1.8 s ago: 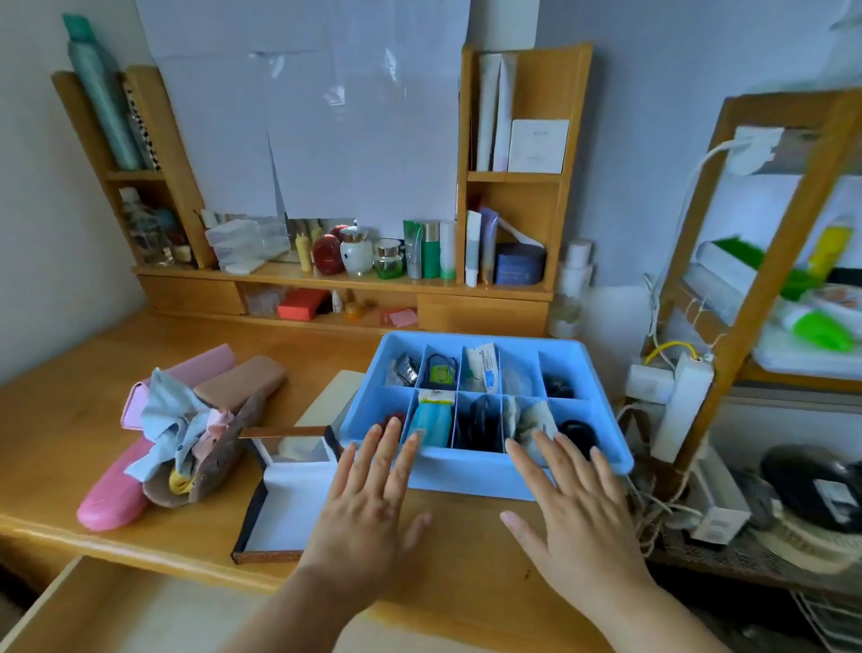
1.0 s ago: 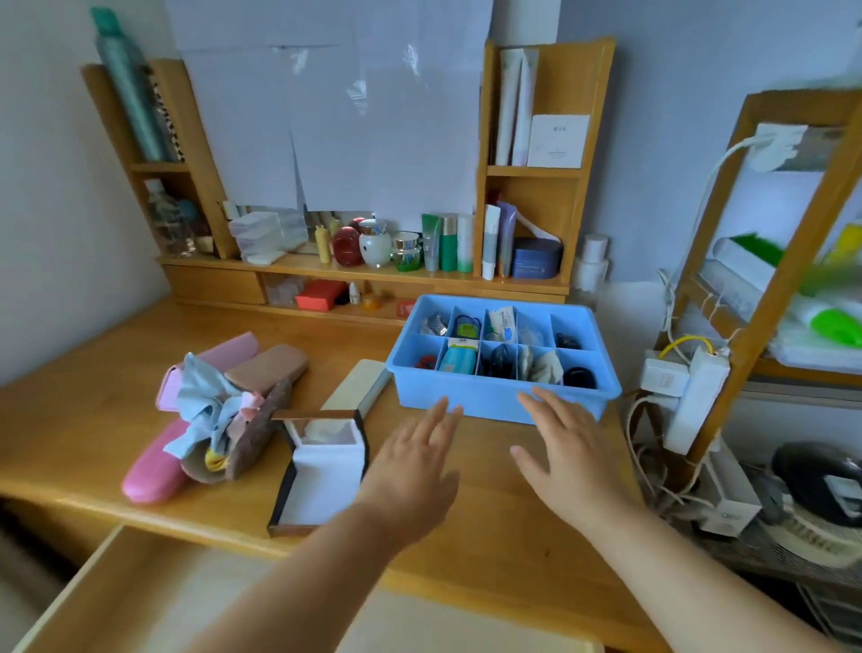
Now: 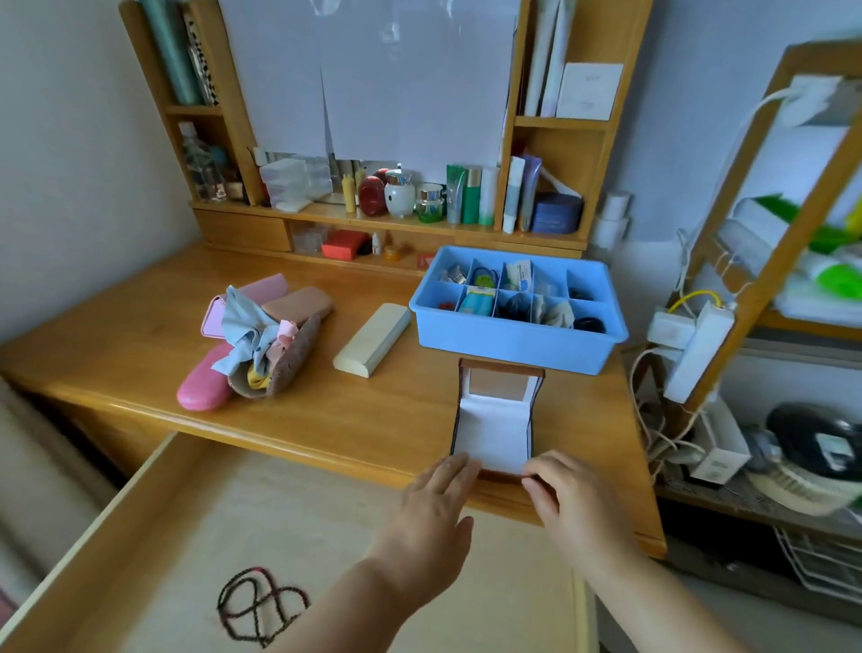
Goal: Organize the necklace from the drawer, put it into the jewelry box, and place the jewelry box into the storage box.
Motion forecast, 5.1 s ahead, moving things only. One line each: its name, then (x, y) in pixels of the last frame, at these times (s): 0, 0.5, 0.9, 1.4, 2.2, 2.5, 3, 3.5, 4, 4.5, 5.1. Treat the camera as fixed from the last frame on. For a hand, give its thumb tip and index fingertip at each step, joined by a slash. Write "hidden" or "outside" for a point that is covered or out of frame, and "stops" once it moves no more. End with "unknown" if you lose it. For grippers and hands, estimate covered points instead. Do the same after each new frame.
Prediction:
long dark brown bead necklace: (267, 613) (267, 613) outside outside outside outside outside outside outside outside outside
dark bead necklace with red accents: (249, 595) (249, 595) outside outside outside outside outside stops
left hand: (473, 503)/(480, 444) (262, 611)/(280, 571) (297, 602)/(310, 601) (377, 578)/(391, 609) outside (195, 585)/(218, 564) outside/(369, 641) (126, 403)/(134, 438) (152, 561)/(143, 583) (391, 534)/(398, 575) (270, 569)/(280, 596)
right hand: (523, 481)/(519, 477) outside/(443, 649) outside (410, 616)/(399, 647) (535, 587)/(505, 618) (478, 565)/(416, 629) (382, 595)/outside (462, 552)/(463, 562) (530, 515)/(539, 549) (419, 560)/(399, 608) (517, 518)/(496, 519)

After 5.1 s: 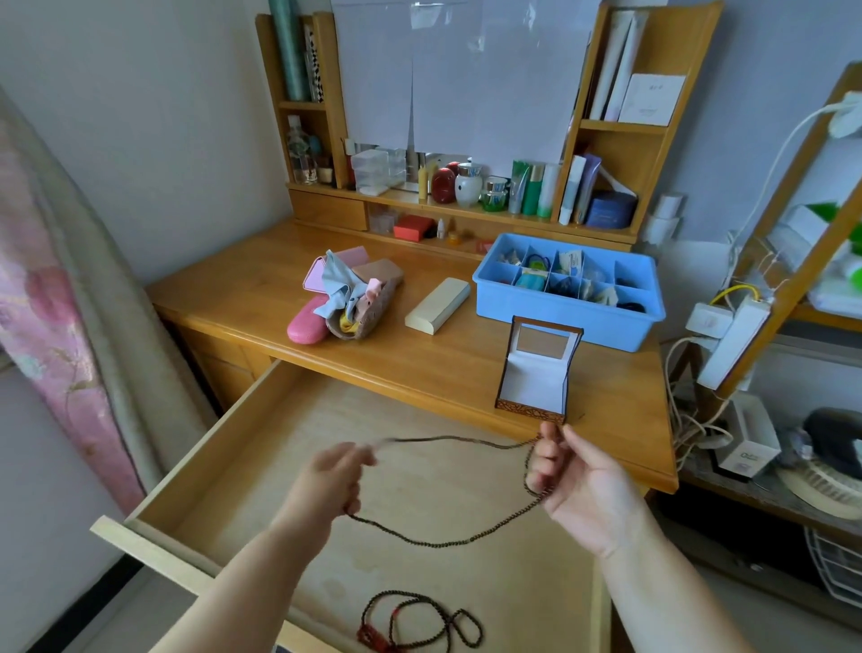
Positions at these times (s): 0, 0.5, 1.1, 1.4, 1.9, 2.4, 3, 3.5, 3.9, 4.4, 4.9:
long dark brown bead necklace: (451, 490) (479, 489) (508, 514) (506, 499) (510, 496) (507, 491) (540, 376) (534, 390) stops
dark bead necklace with red accents: (418, 621) (418, 621) (418, 621) (418, 621) (418, 621) (418, 621) (418, 621) (418, 621) (437, 615) (457, 493) (438, 468)
left hand: (366, 446)/(374, 463) (377, 421)/(355, 449) (515, 520)/(487, 538) (448, 439)/(417, 461) (493, 529)/(513, 525) (509, 471)/(508, 445) (519, 370)/(517, 365) (478, 418)/(489, 416) (403, 585)/(421, 578) (443, 479)/(438, 466) (344, 443)/(340, 452)
right hand: (556, 427)/(539, 427) (515, 458)/(521, 481) (510, 447)/(485, 449) (526, 455)/(526, 483) (494, 456)/(480, 473) (502, 485)/(499, 476) (563, 373)/(563, 368) (541, 442)/(541, 442) (477, 620)/(476, 613) (481, 535)/(480, 542) (543, 481)/(545, 495)

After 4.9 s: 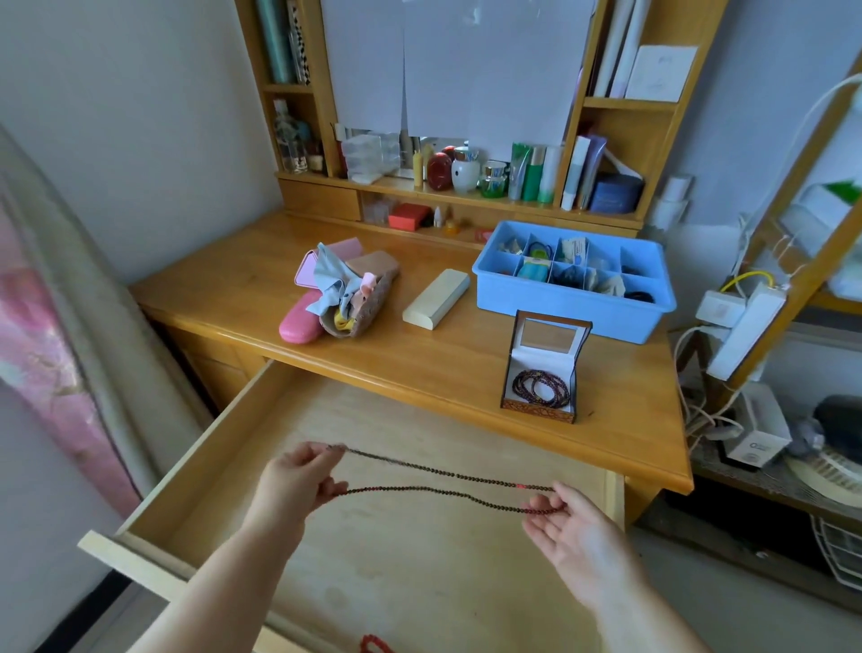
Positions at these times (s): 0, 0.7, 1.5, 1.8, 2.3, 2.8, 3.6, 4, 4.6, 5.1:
dark bead necklace with red accents: (442, 485) (468, 494) (497, 484) (482, 509) (505, 481) (505, 493) (540, 357) (537, 383) stops
red bead necklace: (376, 645) (376, 645) (376, 645) (376, 645) (376, 645) (376, 645) (376, 645) (376, 645) outside (468, 519)
left hand: (341, 449)/(336, 459) (387, 452)/(366, 471) (440, 487)/(442, 503) (485, 453)/(453, 474) (480, 522)/(503, 527) (502, 492)/(503, 453) (533, 360)/(526, 350) (468, 516)/(480, 511) outside/(402, 652) (394, 492)/(385, 517)
right hand: (551, 485)/(554, 499) (535, 455)/(542, 475) (544, 439)/(522, 429) (497, 473)/(493, 495) (516, 452)/(488, 445) (510, 478)/(496, 483) (562, 358)/(561, 351) (525, 537)/(523, 541) outside (532, 519)/(534, 535)

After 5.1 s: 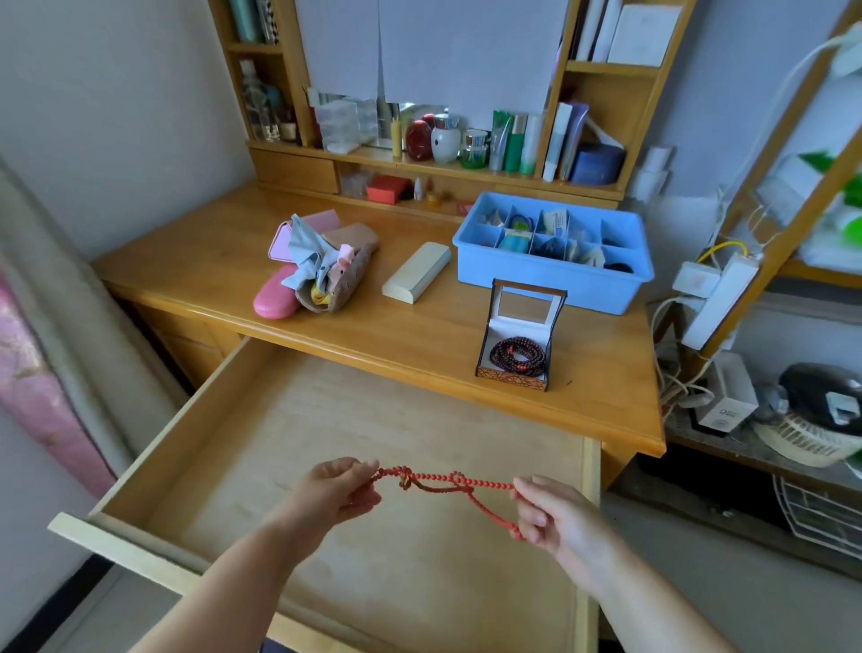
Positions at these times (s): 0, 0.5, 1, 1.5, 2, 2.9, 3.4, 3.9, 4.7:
red bead necklace: (448, 486) (465, 529) (409, 476) (451, 513) (428, 456) (449, 489) (477, 482) (479, 509) (488, 464)
left hand: (375, 464)/(366, 487) (453, 486)/(457, 492) (277, 439)/(276, 440) (474, 451)/(468, 473) (322, 435)/(322, 455) (377, 426)/(362, 456) (418, 476)/(406, 494) (475, 471)/(477, 448) (459, 456)/(455, 430)
right hand: (511, 484)/(513, 499) (480, 492)/(468, 484) (549, 457)/(540, 453) (462, 446)/(447, 474) (547, 423)/(547, 440) (493, 481)/(500, 499) (522, 437)/(503, 430) (468, 503)/(463, 512) (515, 479)/(493, 450)

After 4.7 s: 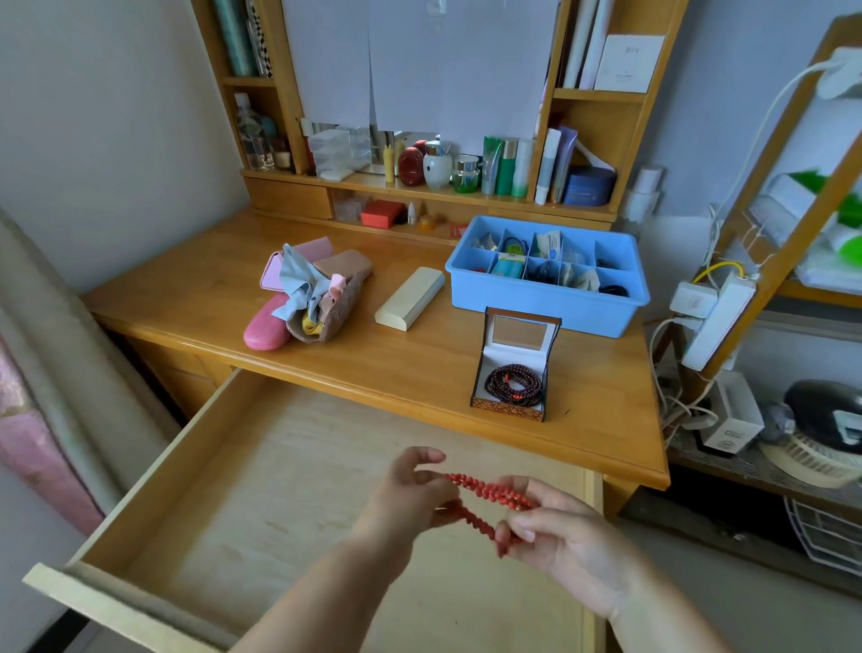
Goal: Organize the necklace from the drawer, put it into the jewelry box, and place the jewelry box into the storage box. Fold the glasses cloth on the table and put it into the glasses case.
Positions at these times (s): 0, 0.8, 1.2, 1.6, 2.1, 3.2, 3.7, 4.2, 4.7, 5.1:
brown jewelry box: (515, 365) (515, 365) (515, 365) (515, 365) (520, 378) (558, 252) (520, 256) stops
red bead necklace: (485, 505) (516, 376) (512, 382) (517, 383) (517, 383) hidden hidden hidden hidden hidden
patterned brown glasses case: (329, 312) (329, 312) (329, 312) (329, 312) (329, 312) (329, 312) (329, 312) (329, 312) (333, 322) (390, 316)
light blue glasses cloth: (300, 283) (300, 283) (300, 283) (300, 283) (300, 283) (300, 283) (300, 283) (300, 283) (309, 288) (302, 327)
bunch of pink, yellow and blue cloths: (325, 300) (325, 300) (325, 300) (325, 300) (325, 300) (325, 300) (325, 300) (325, 300) (333, 319) (389, 310)
tan glasses case: (343, 265) (343, 265) (343, 265) (343, 265) (343, 265) (343, 265) (343, 265) (343, 265) (361, 276) (379, 271)
left hand: (454, 496)/(450, 468) (497, 366)/(504, 361) (490, 369)/(506, 349) (507, 389)/(505, 345) (514, 345)/(520, 333) (442, 367)/(448, 359) (441, 376)/(446, 362) (363, 336)/(349, 315) (332, 351)/(323, 360) (371, 361)/(362, 370)
right hand: (513, 524)/(489, 491) (536, 370)/(530, 357) (538, 383)/(526, 371) (526, 407)/(553, 353) (519, 413)/(562, 333) (545, 285)/(560, 232) (520, 279)/(528, 238) (469, 386)/(469, 353) (469, 387)/(469, 358) (465, 345)/(473, 325)

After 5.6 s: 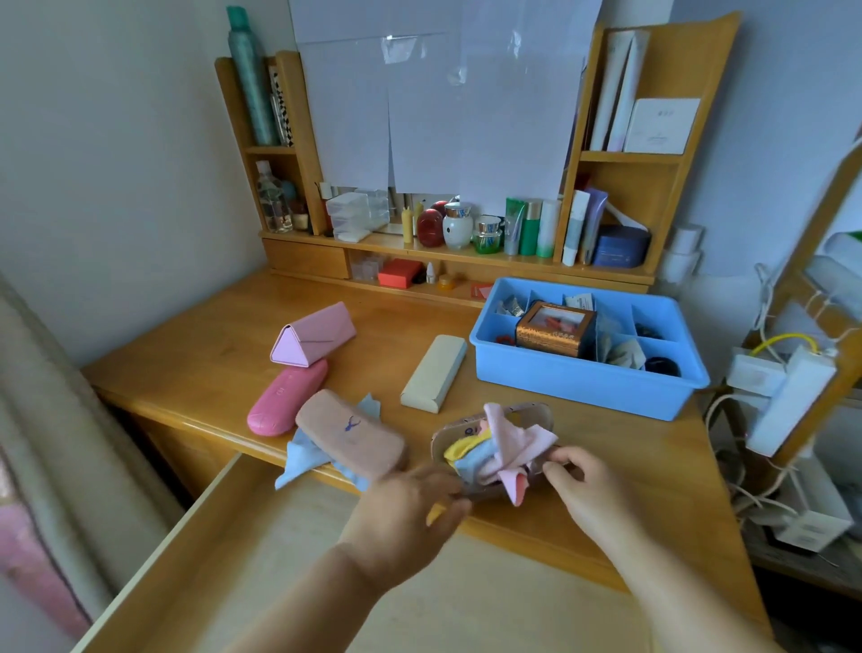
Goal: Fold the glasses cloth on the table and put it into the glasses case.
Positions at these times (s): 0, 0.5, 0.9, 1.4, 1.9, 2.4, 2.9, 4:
patterned brown glasses case: (492, 455) (486, 447) (486, 447) (486, 447) (486, 447) (486, 447) (449, 450) (428, 410)
light blue glasses cloth: (321, 452) (321, 452) (321, 452) (321, 452) (368, 422) (410, 390) (436, 393) (580, 402)
bunch of pink, yellow and blue cloths: (498, 451) (496, 464) (499, 472) (499, 478) (500, 478) (483, 452) (491, 452) (586, 418)
tan glasses case: (350, 434) (365, 432) (377, 415) (349, 350) (356, 382) stops
left hand: (463, 499)/(461, 493) (336, 440)/(369, 389) (326, 416)/(379, 381) (359, 376)/(330, 352) (363, 412)/(339, 419) (390, 406)/(407, 385) (413, 424)/(430, 423) (519, 433)/(532, 415)
right hand: (548, 462)/(540, 461) (530, 474)/(510, 447) (517, 489)/(509, 465) (516, 499)/(509, 469) (523, 484)/(511, 463) (482, 471)/(500, 426) (497, 431)/(487, 418) (593, 440)/(607, 392)

